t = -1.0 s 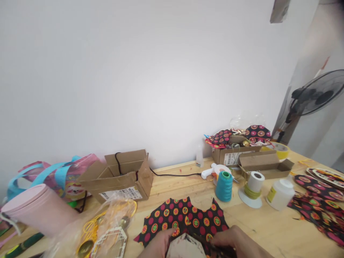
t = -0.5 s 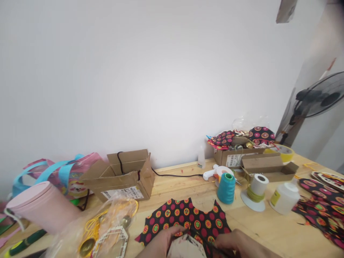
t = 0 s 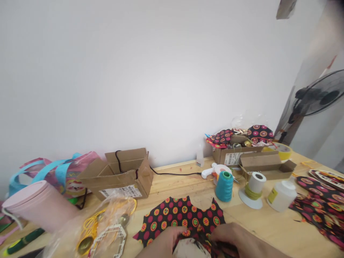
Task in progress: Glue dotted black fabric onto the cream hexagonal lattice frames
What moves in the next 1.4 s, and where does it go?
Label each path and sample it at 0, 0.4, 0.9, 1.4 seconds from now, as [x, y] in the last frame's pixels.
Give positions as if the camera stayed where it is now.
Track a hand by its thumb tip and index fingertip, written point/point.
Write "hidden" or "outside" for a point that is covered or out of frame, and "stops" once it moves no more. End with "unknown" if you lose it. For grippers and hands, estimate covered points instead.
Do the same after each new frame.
fabric-backed cream lattice frame: [191, 250] [195, 253] [194, 254] [196, 256]
left hand: outside/[194, 235] outside/[202, 251] outside/[200, 243] outside
right hand: outside/[210, 243] outside/[211, 247] [228, 255]/[226, 247] outside/[221, 250]

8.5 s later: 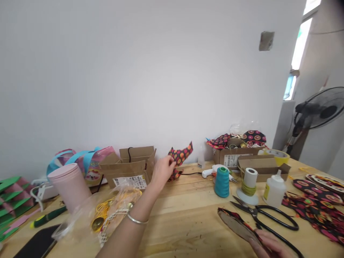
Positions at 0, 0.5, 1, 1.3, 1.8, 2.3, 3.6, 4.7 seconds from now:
fabric-backed cream lattice frame: hidden hidden hidden hidden hidden hidden [212, 235] [234, 219]
large dotted black fabric piece: [178, 158] [187, 182] stops
small dotted black fabric cutout: hidden hidden [219, 233] [218, 234] [213, 225] [214, 226] [200, 215] [206, 227]
left hand: [178, 161]/[176, 158] [205, 241]/[212, 207] [198, 231]/[206, 234] [195, 224]/[201, 229] [192, 217]/[198, 218] [192, 218]/[199, 222] [198, 215]/[195, 219] [195, 213]/[192, 217]

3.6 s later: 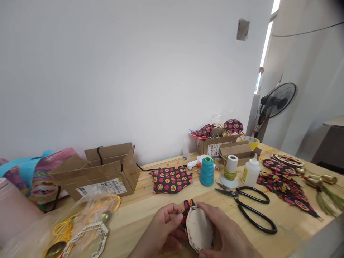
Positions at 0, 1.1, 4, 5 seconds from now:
fabric-backed cream lattice frame: [199, 229] [220, 209] [214, 212] [218, 210]
small dotted black fabric cutout: [187, 212] [192, 225] [176, 211] [176, 214]
left hand: [185, 213]/[181, 217] [182, 212]/[178, 216] [170, 199]/[169, 195] [170, 198]/[169, 195]
right hand: [205, 257]/[196, 204] [226, 213]/[212, 189] [242, 214]/[236, 210] [224, 219]/[222, 201]

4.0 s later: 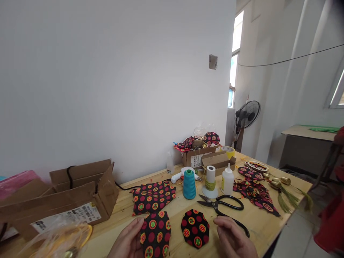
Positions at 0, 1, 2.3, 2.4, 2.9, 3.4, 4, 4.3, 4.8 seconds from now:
white glue bottle with yellow label: [227, 181] [227, 181] [229, 180] [231, 179] [232, 191] [204, 188] [173, 185] [176, 186] [187, 180]
fabric-backed cream lattice frame: [195, 228] [198, 226] [198, 236] [198, 236] [203, 236] [156, 217] [141, 216] [144, 220] [151, 223]
small dotted black fabric cutout: [155, 234] [155, 237] [159, 247] [156, 247] [154, 250] stops
left hand: [150, 220]/[150, 216] [150, 219]/[150, 216] [153, 229]/[152, 229] [152, 227]/[151, 228] outside/[200, 213] [153, 215]/[157, 199] [129, 207]/[137, 198] [133, 205]/[140, 195] [141, 207]/[150, 199]
right hand: [219, 226]/[215, 222] [204, 234]/[203, 215] [224, 182]/[228, 179] [225, 181]/[230, 176] [226, 194]/[228, 185] unknown

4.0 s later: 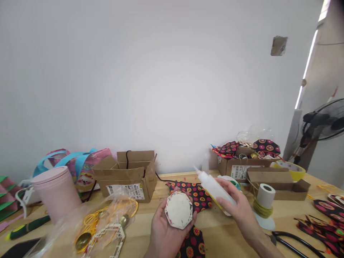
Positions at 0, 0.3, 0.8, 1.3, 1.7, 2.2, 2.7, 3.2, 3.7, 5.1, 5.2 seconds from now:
white glue bottle with yellow label: [216, 191] [219, 193] [233, 189] [221, 191] [223, 192] [210, 219] [206, 219] [205, 218] [207, 217] [215, 202] [215, 202]
fabric-backed cream lattice frame: [179, 210] [181, 215] [188, 221] [189, 220] [192, 221] [187, 223] [190, 225] [189, 225] [189, 223] stops
left hand: [170, 197]/[177, 192] [172, 196]/[180, 190] [179, 201]/[188, 197] [180, 200]/[189, 199] [180, 204]/[194, 199] [172, 201]/[187, 198] [177, 203]/[189, 201] [177, 202]/[189, 201] [176, 202]/[188, 199] [178, 200]/[195, 198] [179, 200]/[196, 198]
right hand: [217, 192]/[215, 178] [219, 199]/[221, 185] [243, 181]/[232, 175] [227, 194]/[227, 177] [217, 198]/[216, 183] [195, 206]/[202, 192] [202, 211]/[200, 196] [200, 209]/[200, 194] [199, 208]/[201, 194] [204, 205]/[207, 187] [204, 204]/[207, 189]

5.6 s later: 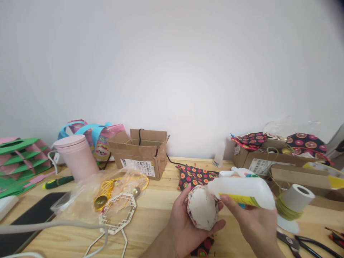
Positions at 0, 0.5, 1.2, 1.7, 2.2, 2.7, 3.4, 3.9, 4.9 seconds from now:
fabric-backed cream lattice frame: [203, 207] [204, 209] [204, 208] [201, 205] [205, 210] [207, 212] stops
left hand: [193, 185]/[210, 186] [193, 186]/[212, 186] [193, 186]/[208, 188] [193, 184]/[207, 184] [199, 190]/[210, 191] [201, 191]/[214, 192] [202, 192]/[214, 192] [201, 191]/[212, 191] [201, 190]/[212, 188]
right hand: [223, 190]/[231, 173] [221, 194]/[227, 181] [223, 190]/[228, 179] [222, 187]/[228, 169] [222, 188]/[225, 183] [221, 191]/[227, 187] [220, 194]/[224, 189] [220, 194]/[224, 189] [220, 195]/[227, 187]

